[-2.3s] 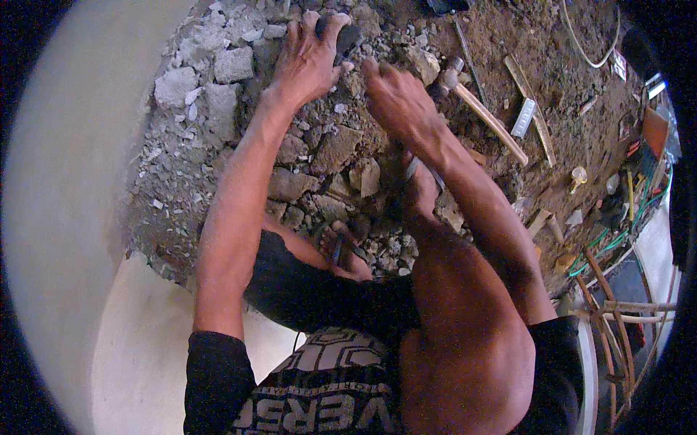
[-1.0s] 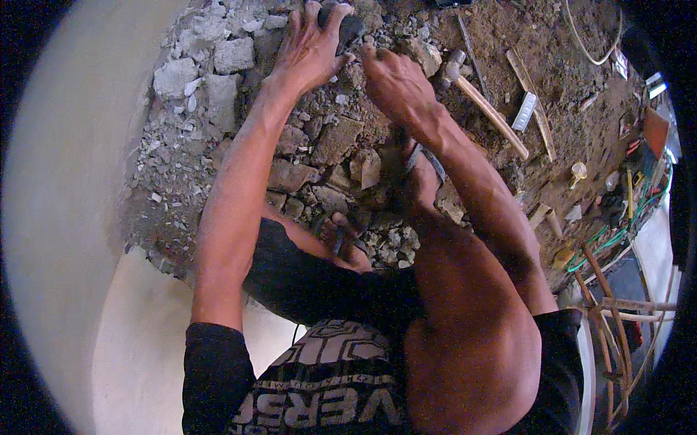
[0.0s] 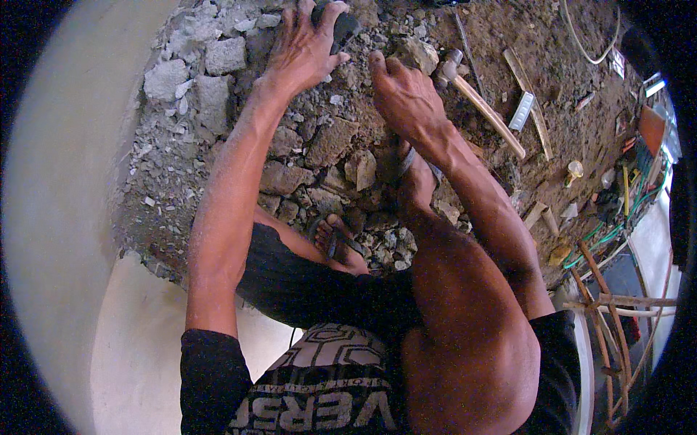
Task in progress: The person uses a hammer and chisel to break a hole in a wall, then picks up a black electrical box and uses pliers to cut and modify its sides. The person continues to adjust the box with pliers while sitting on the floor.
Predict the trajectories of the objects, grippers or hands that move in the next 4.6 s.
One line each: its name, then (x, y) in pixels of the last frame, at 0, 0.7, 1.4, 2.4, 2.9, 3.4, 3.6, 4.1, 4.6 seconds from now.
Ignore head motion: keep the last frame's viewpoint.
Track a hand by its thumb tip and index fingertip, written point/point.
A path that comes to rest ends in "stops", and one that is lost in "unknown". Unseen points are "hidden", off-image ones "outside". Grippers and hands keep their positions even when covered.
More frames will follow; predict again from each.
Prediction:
black plastic electrical box: (335, 23) (337, 22) (338, 23) (253, 23) (221, 54) (214, 44) (216, 46) (220, 42) (250, 34)
red-handled cutting pliers: hidden hidden hidden outside outside (414, 5) (364, 36) (330, 64) (330, 64)
orange hacksaw blade: hidden hidden hidden hidden (435, 59) (435, 59) (435, 59) outside (458, 20)
left hand: (342, 52)/(345, 6) (331, 48)/(332, 6) (330, 50)/(344, 8) (274, 25)/(247, 3) (143, 55)/(224, 25) (145, 57)/(211, 12) (147, 54)/(213, 13) (156, 49)/(209, 7) (196, 17)/outside
right hand: (378, 80)/(376, 62) (364, 72)/(359, 52) (363, 73)/(356, 48) (355, 2)/outside outside (403, 27)/(399, 9) (369, 52)/(383, 21) (368, 29)/(381, 1) (373, 32)/outside

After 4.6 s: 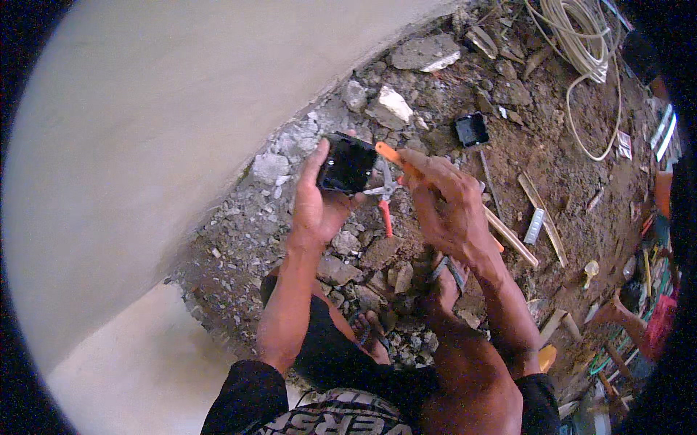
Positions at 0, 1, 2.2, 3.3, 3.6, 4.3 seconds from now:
black plastic electrical box: (347, 164) (347, 165) (333, 175) (339, 176) stops
orange hacksaw blade: (433, 189) (384, 193) (477, 228) (461, 214) (382, 209) hidden
left hand: (319, 143)/(348, 135) (326, 158)/(339, 133) (328, 194)/(306, 155) (336, 186)/(319, 153) (346, 193)/(323, 160) (344, 185)/(322, 155)
right hand: (416, 179)/(405, 155) (384, 194)/(392, 205) (370, 208)/(396, 217) (376, 210)/(389, 217) (376, 210)/(395, 216) (395, 226)/(392, 216)

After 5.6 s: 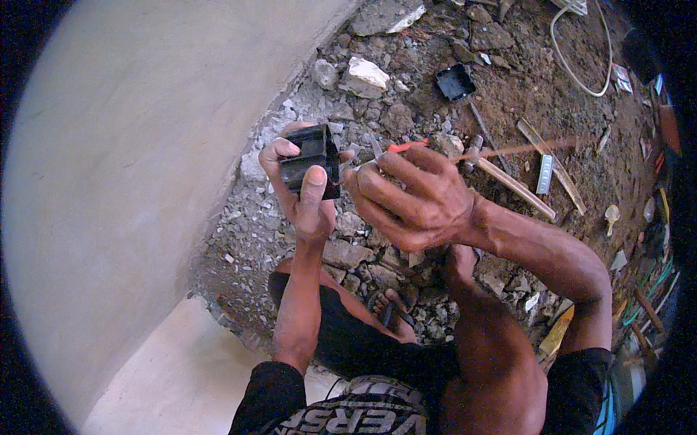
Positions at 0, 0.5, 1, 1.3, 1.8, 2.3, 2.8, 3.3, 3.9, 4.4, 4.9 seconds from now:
black plastic electrical box: (310, 162) (312, 162) (315, 161) (311, 164) (319, 163) (318, 164) (322, 164) (329, 162) (330, 163) (332, 163) (336, 162)
orange hacksaw blade: (479, 156) (345, 185) (349, 181) (344, 188) (449, 154) (460, 162) (471, 170) (459, 175) (454, 188) (465, 166) (465, 156)
left hand: (315, 169)/(288, 145) (324, 171)/(293, 145) (321, 166)/(296, 140) (319, 169)/(295, 143) (326, 168)/(304, 142) (327, 165)/(304, 140) (325, 160)/(307, 140) (332, 161)/(312, 138) (339, 157)/(320, 138) (341, 154)/(324, 140) (344, 152)/(326, 139)
right hand: (376, 208)/(372, 194) (371, 184)/(375, 185) (374, 204)/(377, 191) (361, 188)/(376, 199) (382, 196)/(366, 182) (378, 185)/(382, 191) (385, 206)/(377, 191) (385, 178)/(378, 178) (389, 192)/(381, 183) (398, 203)/(375, 187) (386, 181)/(373, 164)

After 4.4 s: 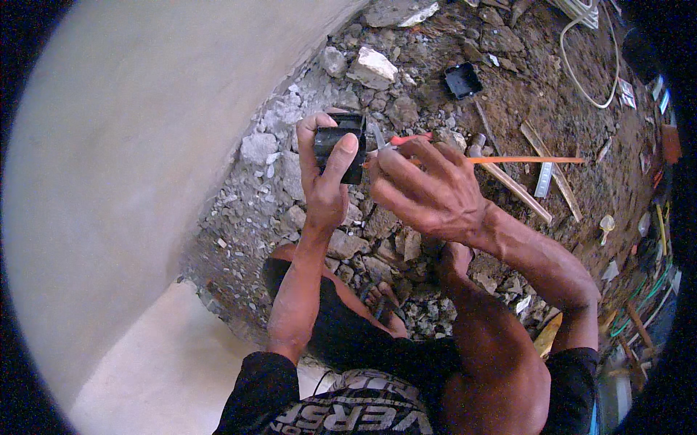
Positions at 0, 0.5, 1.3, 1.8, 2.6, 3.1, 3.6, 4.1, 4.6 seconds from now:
orange hacksaw blade: (473, 160) (473, 151) (473, 151) (465, 168) (476, 158) (366, 158) (465, 152) (450, 157) (433, 162)
left hand: (350, 138)/(332, 123) (353, 136)/(335, 123) (349, 131)/(338, 122) (342, 130)/(331, 115) (337, 129)/(324, 118) (336, 129)/(324, 119) (336, 130)/(324, 120) (328, 127)/(325, 116) (323, 132)/(335, 120)
right hand: (403, 192)/(382, 174) (393, 169)/(382, 151) (394, 178)/(392, 162) (398, 177)/(390, 164) (397, 184)/(383, 162) (394, 181)/(386, 160) (392, 182)/(383, 157) (373, 157)/(379, 149) (369, 160)/(376, 149)

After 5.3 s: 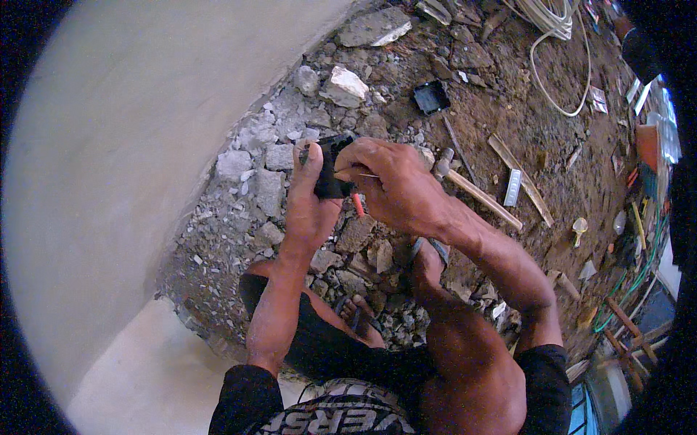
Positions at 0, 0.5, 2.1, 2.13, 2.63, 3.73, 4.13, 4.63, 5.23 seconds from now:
black plastic electrical box: (328, 166) (324, 164) (315, 166) (313, 165) (322, 164) (309, 146) (317, 124) (358, 132) (363, 125)
orange hacksaw blade: (364, 175) (377, 170) (410, 156) (416, 148) (480, 119) (468, 115) (468, 115) (466, 111) (440, 150)
left hand: (312, 149)/(323, 142) (302, 147)/(325, 139) (296, 147)/(304, 144) (295, 148)/(301, 145) (293, 144)/(316, 140) (331, 160)/(303, 125) (342, 137)/(313, 102) (377, 159)/(351, 102) (367, 147)/(371, 106)
right hand: (344, 172)/(344, 171) (351, 172)/(352, 167) (391, 150)/(387, 145) (397, 141)/(394, 137) (454, 97)/(462, 91) (437, 172)/(441, 164) (404, 175)/(403, 155) (467, 122)/(467, 103) (450, 161)/(444, 149)

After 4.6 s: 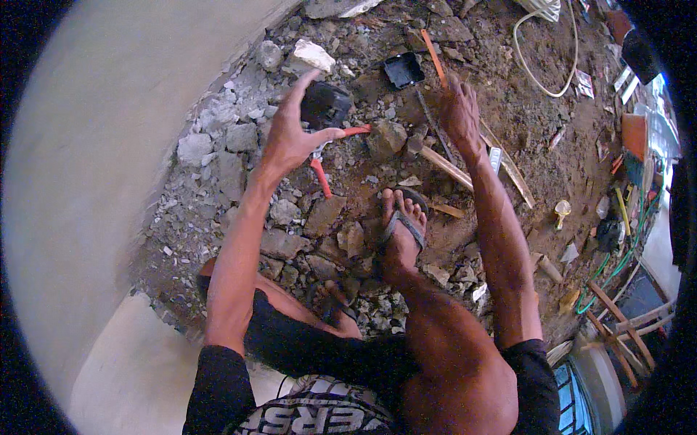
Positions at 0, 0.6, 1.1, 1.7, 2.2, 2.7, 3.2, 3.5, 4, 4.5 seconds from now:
black plastic electrical box: (325, 105) (331, 99) (330, 92) (337, 88) (340, 89) (349, 90) stops
orange hacksaw blade: (444, 86) (414, 124) (384, 128) hidden hidden hidden hidden hidden (373, 126) hidden
left hand: (344, 134)/(317, 74) (335, 122)/(340, 79) (331, 111)/(342, 73) (328, 113)/(340, 73) (332, 114)/(342, 71) (337, 113)/(348, 71) (334, 113)/(345, 71) (338, 113)/(349, 71) (341, 121)/(350, 77) (342, 114)/(347, 70)
right hand: (445, 97)/(446, 78) (425, 137)/(419, 123) (396, 158)/(384, 126) (377, 138)/(368, 112) (364, 129)/(361, 116) (371, 133)/(368, 120) (370, 141)/(364, 122) (370, 137)/(370, 122) (392, 155)/(388, 139) (377, 150)/(381, 130)

